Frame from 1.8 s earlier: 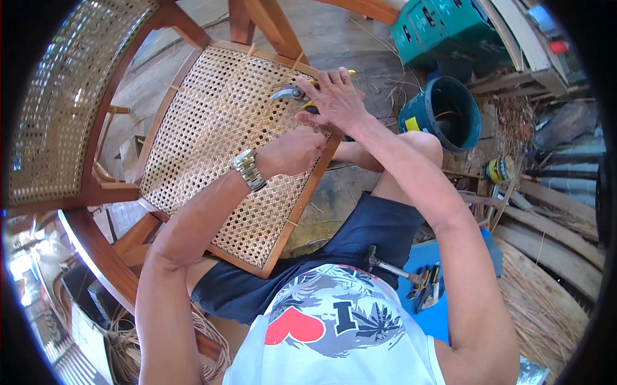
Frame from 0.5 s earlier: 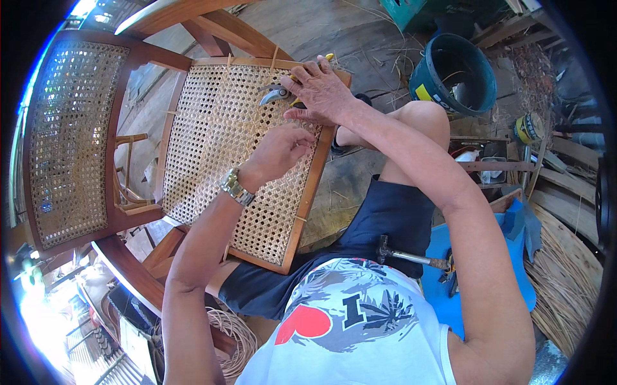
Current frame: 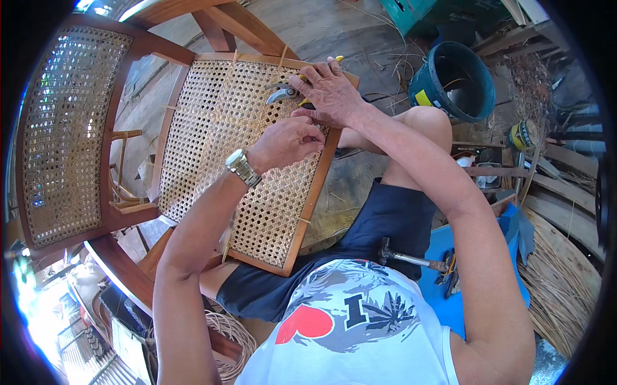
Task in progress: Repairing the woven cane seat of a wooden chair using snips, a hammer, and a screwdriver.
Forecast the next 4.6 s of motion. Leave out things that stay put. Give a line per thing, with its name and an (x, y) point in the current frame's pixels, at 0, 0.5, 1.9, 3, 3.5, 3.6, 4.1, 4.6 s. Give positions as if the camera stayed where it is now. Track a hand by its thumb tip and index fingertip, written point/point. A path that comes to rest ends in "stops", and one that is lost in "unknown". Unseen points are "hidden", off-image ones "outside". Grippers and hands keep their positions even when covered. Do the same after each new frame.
black and yellow screwdriver: (462, 259) (462, 259) (462, 259) (462, 259) (462, 259) (462, 259) (462, 259) (506, 241)
left hand: (320, 146)/(318, 143) (316, 152)/(315, 151) (314, 170)/(308, 137) (319, 177)/(319, 147) (312, 166)/(317, 141) (310, 164)/(316, 140) (300, 166)/(310, 139) (316, 181)/(314, 150)
right hand: (295, 113)/(293, 78) (294, 116)/(291, 79) (291, 115)/(292, 79) (299, 114)/(298, 75) (486, 202)/(487, 200) (473, 240)/(471, 242) (462, 262)/(468, 260) (517, 230)/(519, 228)

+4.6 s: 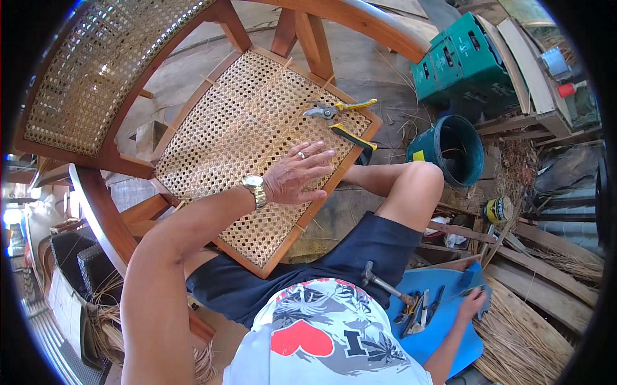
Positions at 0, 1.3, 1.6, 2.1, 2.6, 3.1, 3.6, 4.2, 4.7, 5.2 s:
black and yellow screwdriver: (469, 292) (379, 143) (370, 145) (344, 158) (349, 159) (347, 161) (344, 157) (347, 153) (341, 148) (355, 153)
metal-handled hammer: (385, 286) (385, 286) (385, 286) (385, 286) (383, 283) (401, 182) (381, 176) (433, 202) (377, 174) (420, 178)
left hand: (322, 195)/(331, 167) (329, 190)/(339, 166) (329, 191)/(339, 166) (346, 170)/(342, 166) (347, 170)/(343, 166) (350, 170)/(348, 163) (350, 170)/(347, 166) (337, 170)/(355, 155) (337, 172)/(350, 165) (341, 172)/(351, 169)
right hand: (478, 288)/(480, 287) (381, 135)/(385, 136) (358, 154)/(372, 145) (350, 186)/(364, 154) (387, 291)/(401, 282) (414, 224)/(415, 201) (399, 211)/(401, 181) (432, 231)/(424, 225) (391, 210)/(393, 181) (418, 200)/(418, 202)

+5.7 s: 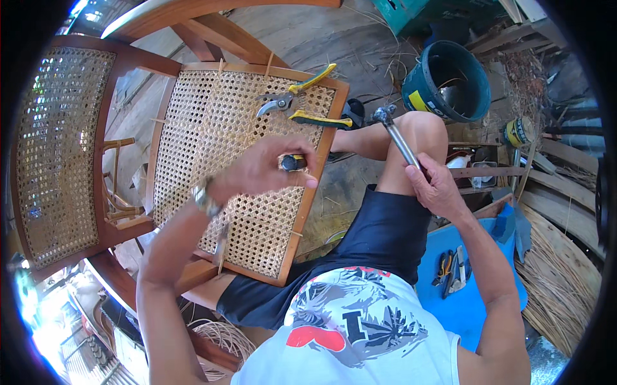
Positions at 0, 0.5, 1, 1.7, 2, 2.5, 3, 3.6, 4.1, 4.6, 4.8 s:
black and yellow screwdriver: (294, 163) (267, 159) (245, 106) (273, 115) (277, 125) (278, 134) (291, 149) (324, 137) (328, 132) stops
metal-handled hammer: (401, 144) (402, 145) (406, 147) (339, 128) (336, 125) (337, 127) (342, 132) (341, 177) (321, 154) (333, 151) (341, 153)
left hand: (313, 164)/(312, 151) (311, 135)/(309, 158) (258, 104)/(273, 101) (292, 132)/(288, 127) (293, 136)/(293, 131) (300, 145)/(296, 140) (309, 152)/(304, 147) (318, 153)/(320, 139) (323, 150)/(320, 138) (323, 153)/(320, 143) (324, 153)/(318, 145)
right hand: (409, 171)/(408, 173) (409, 168)/(404, 169) (364, 159)/(379, 166) (313, 150)/(329, 143) (316, 152)/(334, 146) (320, 158)/(336, 148) (329, 159)/(336, 150) (376, 200)/(367, 150) (371, 180)/(349, 131) (383, 176)/(363, 130) (389, 169)/(371, 125)

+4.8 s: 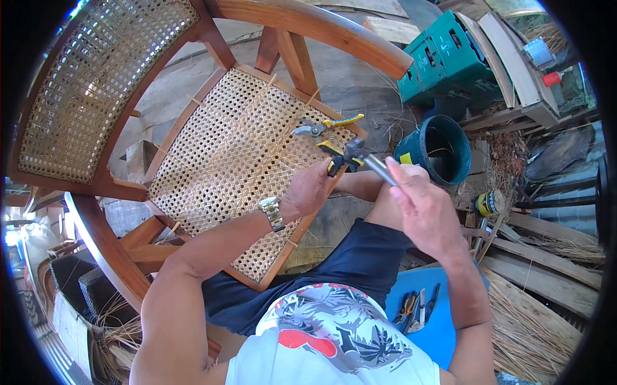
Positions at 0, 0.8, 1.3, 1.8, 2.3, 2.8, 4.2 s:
black and yellow screwdriver: (334, 167) (345, 164) (405, 183) (340, 249) (281, 181) (265, 194) (265, 194)
metal-handled hammer: (379, 167) (427, 192) (428, 207) (409, 303) hidden hidden hidden
left hand: (335, 179)/(331, 171) (361, 155)/(349, 174) (403, 183)/(395, 169) (327, 250)/(324, 239) (276, 189)/(275, 177) (186, 103)/(178, 110) (200, 101)/(199, 103)
right hand: (395, 194)/(390, 160) (427, 207)/(422, 195) (431, 208)/(421, 201) (406, 309)/(410, 309) (396, 309)/(402, 305) (453, 226)/(454, 221) (262, 156)/(262, 154)

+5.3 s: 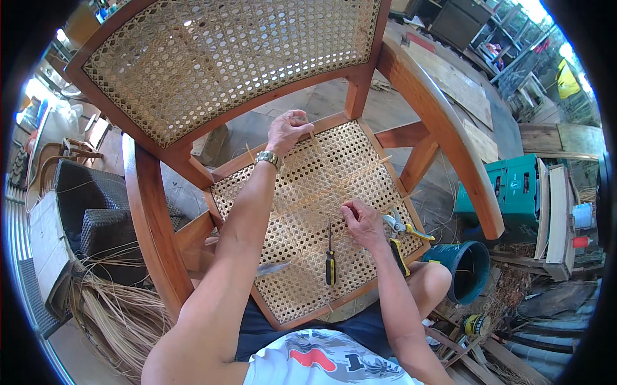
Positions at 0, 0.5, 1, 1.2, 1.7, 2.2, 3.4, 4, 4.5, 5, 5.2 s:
long thin cane strand: hidden hidden hidden hidden hidden hidden (467, 272) (471, 264) (500, 249) (493, 264) (470, 289)
left hand: (312, 127)/(306, 118) (308, 130)/(303, 129) (301, 128)/(295, 128) (314, 122)/(311, 120) (295, 117)/(295, 116) (287, 113)/(283, 114) (283, 118)/(280, 121) (282, 121)/(278, 124) (282, 120)/(278, 124) (292, 122)/(287, 126) (293, 123)/(288, 127)
right hand: (344, 209)/(346, 209) (345, 208)/(346, 209) (396, 242)/(401, 235) (418, 275)/(423, 267) outside outside (442, 315)/(443, 313) (461, 258)/(457, 261) (570, 208)/(572, 203) (542, 216)/(543, 211) (448, 279)/(447, 280)

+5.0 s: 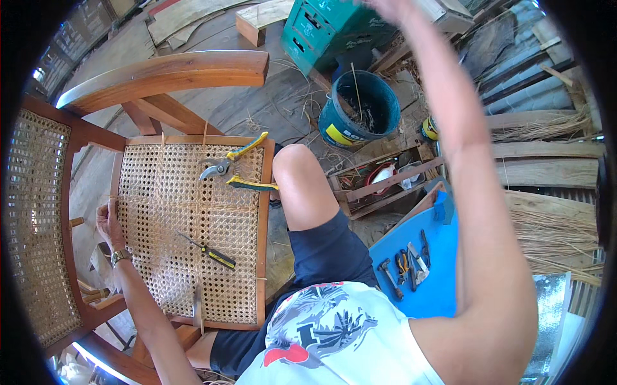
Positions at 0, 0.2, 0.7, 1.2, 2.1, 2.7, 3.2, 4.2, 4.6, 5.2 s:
long thin cane strand: (355, 77) (372, 115) (347, 158) (358, 160) (368, 160) (364, 171) hidden hidden hidden hidden
left hand: (109, 206)/(111, 211) (110, 205)/(112, 211) (104, 206)/(107, 210) (104, 205)/(106, 208) (96, 204)/(105, 202) (101, 203)/(106, 199) (109, 203)/(114, 202) (110, 199)/(113, 198) (114, 201)/(109, 201) (114, 205)/(112, 206)
right hand: outside (345, 129)/(346, 131) (424, 158)/(429, 156) (435, 217)/(436, 222) (413, 269)/(419, 264) (405, 279)/(410, 278) (422, 253)/(425, 250) (311, 150)/(314, 110) (271, 197)/(248, 141) (273, 193)/(239, 153)

